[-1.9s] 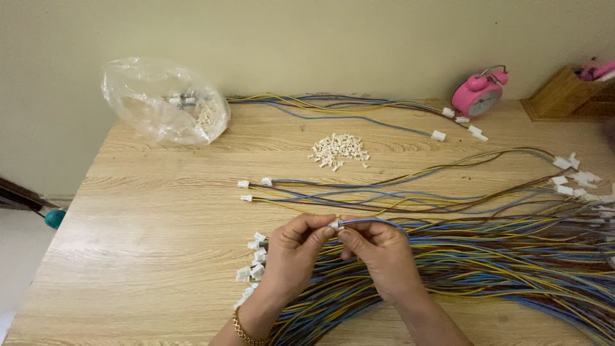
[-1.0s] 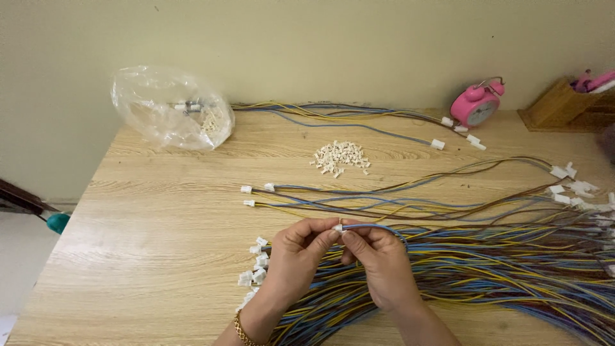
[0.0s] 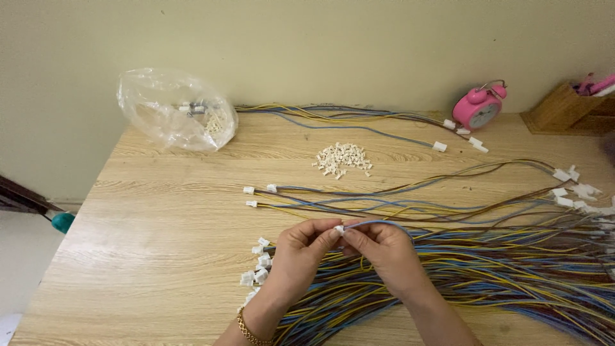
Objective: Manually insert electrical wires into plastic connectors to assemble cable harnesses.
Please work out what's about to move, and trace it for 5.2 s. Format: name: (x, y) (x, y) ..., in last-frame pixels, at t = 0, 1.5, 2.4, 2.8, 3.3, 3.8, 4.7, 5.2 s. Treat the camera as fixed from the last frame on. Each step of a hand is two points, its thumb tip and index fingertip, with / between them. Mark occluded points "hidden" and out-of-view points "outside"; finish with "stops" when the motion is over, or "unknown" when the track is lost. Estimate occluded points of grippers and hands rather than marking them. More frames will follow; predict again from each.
left hand: (336, 232)/(342, 225) (336, 232)/(339, 225) (335, 234)/(338, 225) (333, 231)/(335, 222) (331, 229)/(333, 221) (331, 231)/(333, 223) (327, 226)/(331, 216) (324, 228)/(327, 219)
right hand: (350, 233)/(340, 230) (369, 225)/(357, 221) (362, 229)/(353, 224) (362, 230)/(354, 223) (350, 231)/(343, 218) (342, 230)/(337, 226) (344, 227)/(334, 222) (338, 228)/(328, 223)

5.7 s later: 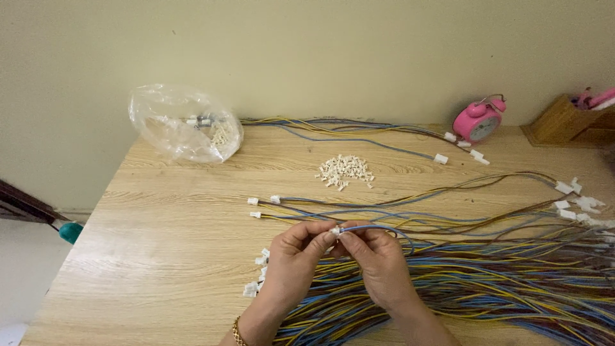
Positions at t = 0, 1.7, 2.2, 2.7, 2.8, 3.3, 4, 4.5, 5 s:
wire harness with white connector: (335, 232) (295, 209) (290, 212) (290, 210) (292, 210) (294, 212) (299, 208) (308, 214) (312, 214)
small white plastic clip: hidden hidden hidden hidden hidden (374, 181) (302, 236) hidden hidden
left hand: (331, 236)/(335, 229) (290, 211)/(295, 205) (286, 214)/(290, 207) (288, 213)/(293, 208) (287, 213)/(292, 208) (291, 213)/(297, 209) (295, 210)/(298, 203) (303, 217)/(308, 210) (306, 219)/(310, 212)
right hand: (348, 239)/(340, 233) (399, 320)/(395, 293) unknown

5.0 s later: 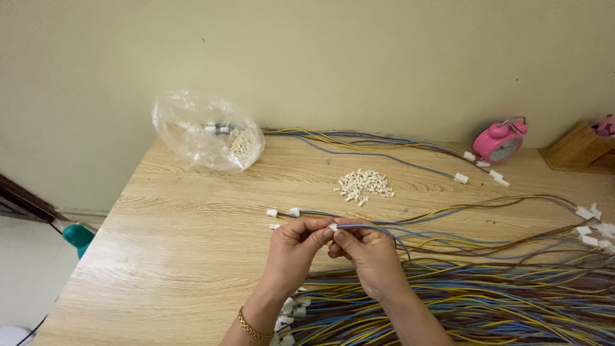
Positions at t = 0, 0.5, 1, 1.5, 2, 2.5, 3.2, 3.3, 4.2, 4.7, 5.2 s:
wire harness with white connector: (333, 227) (331, 228) (331, 226) (333, 228) (294, 218) (299, 220) stops
wire harness with white connector: hidden hidden hidden hidden (284, 263) (288, 264) (300, 227) stops
small white plastic clip: hidden hidden hidden hidden hidden hidden (364, 201) (354, 201) (270, 201) hidden hidden
left hand: (328, 232)/(332, 224) (327, 231)/(331, 225) (327, 229)/(330, 222) (326, 230)/(330, 222) (291, 218)/(289, 211) (292, 272)/(293, 259) (295, 224)/(303, 222) (297, 225)/(304, 222) (294, 223)/(301, 221) (303, 227)/(308, 220) (304, 229)/(310, 224)
right hand: (341, 232)/(335, 224) (342, 233)/(333, 230) (342, 232)/(332, 230) (345, 234)/(335, 234) (353, 250)/(352, 242) (340, 261)/(346, 258) (368, 203)/(369, 198) (363, 204)/(365, 199) (348, 205)/(349, 202) (267, 196)/(267, 191) (269, 199)/(269, 197)

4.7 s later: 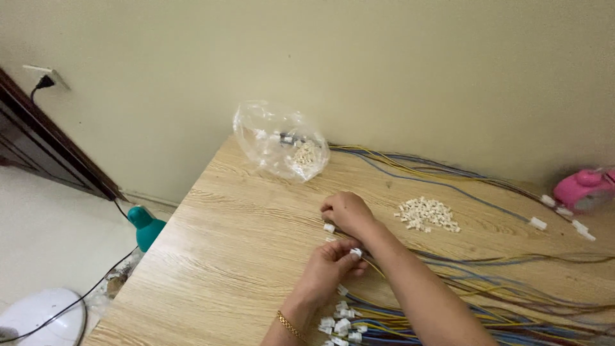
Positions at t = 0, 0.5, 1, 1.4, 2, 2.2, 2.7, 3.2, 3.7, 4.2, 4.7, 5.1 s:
wire harness with white connector: (356, 253) (356, 254) (353, 251) (378, 256) (382, 259) (380, 257) (388, 267) (379, 254) (389, 260) (390, 261) (387, 257) (385, 257)
small white plastic clip: hidden hidden hidden (400, 284) (413, 270) (405, 275) (425, 267) (403, 288) hidden hidden hidden hidden
left hand: (356, 254)/(361, 247) (357, 257)/(363, 252) (355, 253)/(358, 248) (378, 260)/(383, 250) (382, 262)/(386, 252) (380, 259)/(384, 250) (387, 269)/(393, 261) (377, 256)/(380, 248) (389, 263)/(392, 259) (387, 264)/(392, 259) (383, 259)/(388, 255) (384, 259)/(389, 257)
right hand: (322, 215)/(321, 210) (323, 218)/(322, 216) (402, 242)/(400, 242) (400, 291)/(396, 278) (411, 276)/(407, 265) (405, 279)/(400, 268) (426, 269)/(422, 256) (405, 290)/(402, 279) (402, 267)/(396, 263) (398, 268)/(394, 262) stops

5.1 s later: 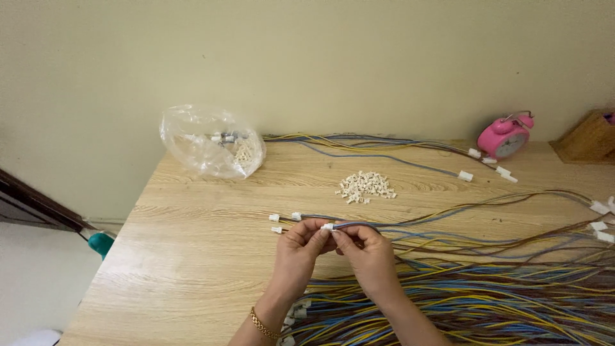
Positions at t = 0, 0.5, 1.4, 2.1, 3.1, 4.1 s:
wire harness with white connector: (328, 227) (328, 229) (309, 230) (318, 223) (340, 232) (348, 231)
small white plastic clip: hidden hidden hidden (367, 200) (348, 236) hidden
left hand: (325, 229)/(331, 226) (323, 233)/(328, 228) (305, 231)/(308, 230) (312, 225)/(316, 223) (335, 235)/(339, 231) (345, 235)/(345, 230)
right hand: (338, 234)/(335, 232) (338, 236)/(334, 234) (378, 220)/(375, 215) (366, 201)/(373, 201) (355, 239)/(348, 239) (357, 234)/(354, 237)

